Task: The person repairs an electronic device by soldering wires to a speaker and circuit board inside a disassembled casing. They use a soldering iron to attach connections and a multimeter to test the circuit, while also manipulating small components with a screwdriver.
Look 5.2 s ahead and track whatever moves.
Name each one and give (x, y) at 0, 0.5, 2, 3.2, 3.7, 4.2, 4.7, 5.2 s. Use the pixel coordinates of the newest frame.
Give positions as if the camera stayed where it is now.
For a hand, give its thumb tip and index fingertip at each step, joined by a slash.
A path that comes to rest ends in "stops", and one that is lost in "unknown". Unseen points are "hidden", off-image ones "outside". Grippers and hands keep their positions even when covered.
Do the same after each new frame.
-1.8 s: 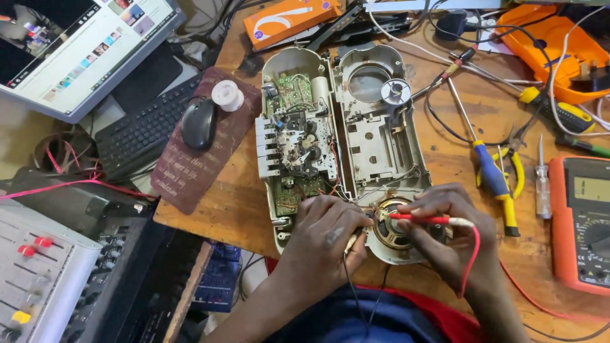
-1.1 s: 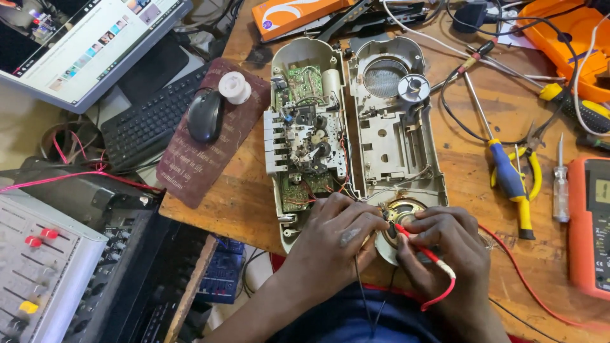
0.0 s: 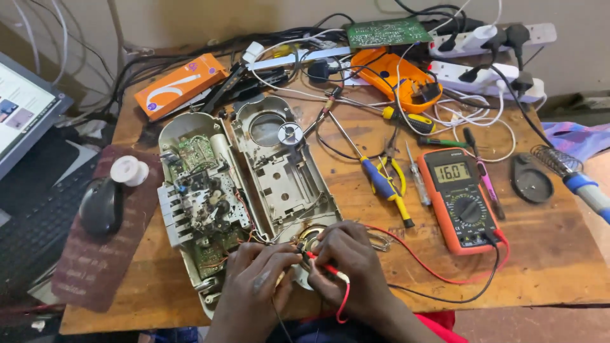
radio casing half with circuit board: (208, 202) (208, 202) (208, 202) (214, 212) (212, 212) (220, 200) (224, 198) (231, 196)
radio casing half with speaker: (288, 186) (288, 186) (288, 186) (288, 186) (292, 190) (303, 197) (309, 205) (304, 217)
red multimeter probe: (328, 267) (326, 266) (355, 263) (372, 212) (363, 228) (369, 247) (365, 268) (367, 250)
black multimeter probe: (284, 272) (281, 273) (257, 290) (342, 204) (341, 223) (348, 242) (345, 260) (349, 243)
left hand: (296, 269)/(299, 259) (294, 271)/(299, 259) (284, 276)/(285, 268) (201, 261)/(163, 229) (193, 260)/(159, 223) (189, 246)/(169, 200) (189, 242)/(173, 192) (188, 231)/(185, 183)
right hand: (314, 261)/(326, 267) (311, 261)/(324, 267) (335, 250)/(327, 250) (360, 215)/(346, 209) (337, 226)/(344, 219) (341, 248)/(346, 239) (337, 267)/(348, 261) (343, 250)/(349, 261)

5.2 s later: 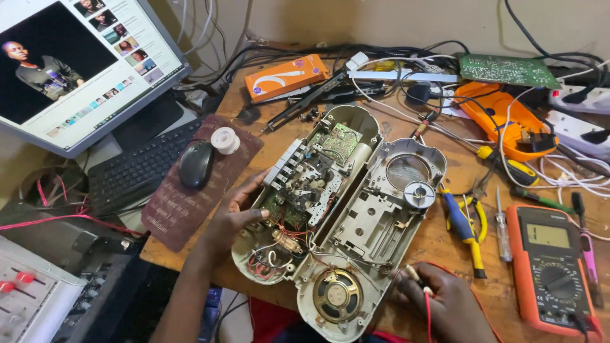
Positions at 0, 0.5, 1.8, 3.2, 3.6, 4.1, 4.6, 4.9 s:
red multimeter probe: (423, 287) (498, 274) (472, 288) (479, 286) stops
black multimeter probe: (412, 273) (481, 251) (453, 288) (479, 297) stops
left hand: (268, 213)/(272, 169) (284, 207)/(285, 168) (386, 281)/(373, 257) (347, 240)/(359, 225) (371, 264)/(373, 243) (396, 306)/(380, 271) (377, 275)/(373, 267) (377, 269)/(378, 261)
right hand: (397, 278)/(399, 290) (482, 266)/(477, 250) (475, 304)/(455, 277) (470, 293)/(464, 269) (411, 265)/(427, 221) (416, 243)/(389, 232) (404, 246)/(395, 234) (401, 245)/(392, 240)

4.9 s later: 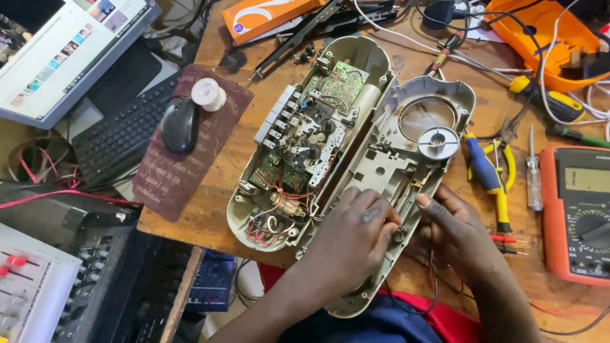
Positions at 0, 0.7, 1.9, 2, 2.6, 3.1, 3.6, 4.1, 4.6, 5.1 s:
left hand: (393, 230)/(393, 220) (386, 223)/(393, 211) (377, 229)/(381, 219) (376, 228)/(381, 218) (384, 238)/(381, 232) (386, 242)/(381, 236) (386, 239)/(382, 233) (388, 237)/(383, 230) (388, 230)/(386, 222) (383, 229)/(385, 219)

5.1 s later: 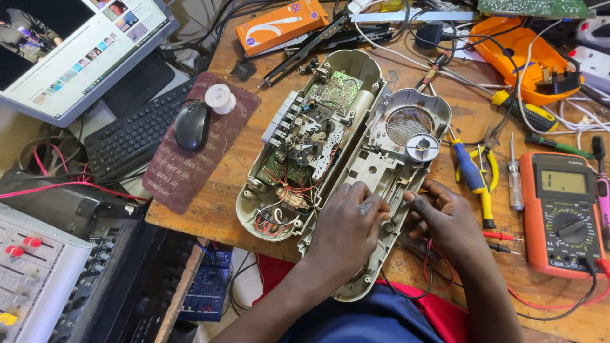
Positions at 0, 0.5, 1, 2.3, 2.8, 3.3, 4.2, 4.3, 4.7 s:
small yellow and black screwdriver: (486, 206) (486, 206) (486, 206) (486, 206) (486, 206) (475, 210) (448, 219) (442, 218) (440, 213)
left hand: (380, 220)/(383, 210) (378, 219)/(385, 213) (371, 227)/(370, 228) (380, 229)/(373, 228) (386, 221)/(380, 218) (391, 217)/(386, 210) (395, 227)/(388, 212) stops
right hand: (404, 197)/(403, 189) (406, 196)/(407, 183) (407, 197)/(407, 184) (405, 197)/(405, 184) (407, 197)/(407, 185) (469, 186)/(471, 170) (444, 215)/(450, 219) (438, 213)/(446, 218) (434, 209)/(443, 217)

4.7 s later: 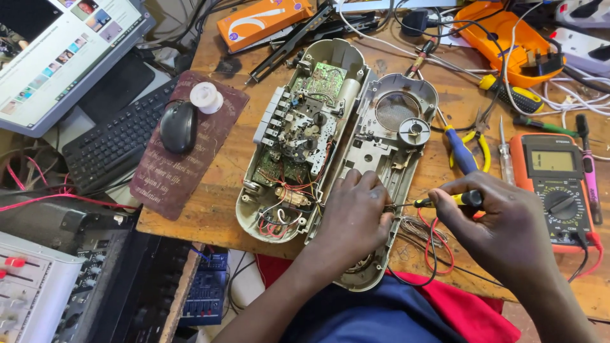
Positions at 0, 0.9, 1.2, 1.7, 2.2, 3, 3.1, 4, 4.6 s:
small yellow and black screwdriver: (438, 201) (444, 213) hidden hidden hidden (429, 208) (431, 207) (418, 199) (425, 197)
right hand: (433, 198)/(442, 205) (436, 216)/(441, 218) (454, 175)/(441, 209) (474, 147)/(441, 153) (434, 160)/(424, 193) (421, 194)/(402, 181) (424, 193)/(407, 182) (437, 159)/(435, 150) (409, 176)/(411, 163)

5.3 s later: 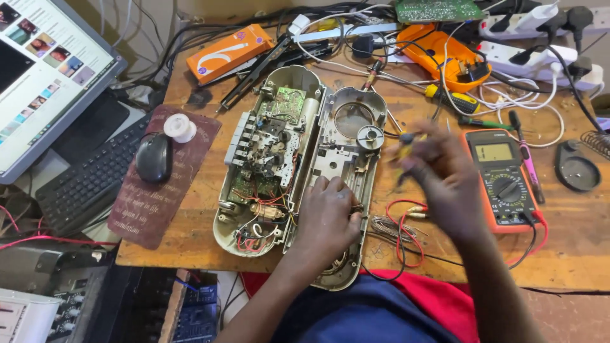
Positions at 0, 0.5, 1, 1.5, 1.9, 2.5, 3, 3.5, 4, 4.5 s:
small yellow and black screwdriver: (405, 162) (411, 163) (418, 164) (418, 164) (418, 164) (418, 164) hidden hidden hidden hidden
large blue and yellow screwdriver: hidden (409, 140) (491, 144) (435, 174) (432, 175) (429, 176) (400, 171) (404, 178) (401, 178) (398, 178)
right hand: (402, 163)/(407, 134) (408, 152)/(420, 141) (520, 141)/(553, 114) (460, 165)/(488, 144) (459, 163)/(486, 144) (456, 165)/(484, 145) (400, 157)/(414, 130) (431, 164)/(438, 157) (448, 140)/(428, 165) (442, 153)/(428, 131)

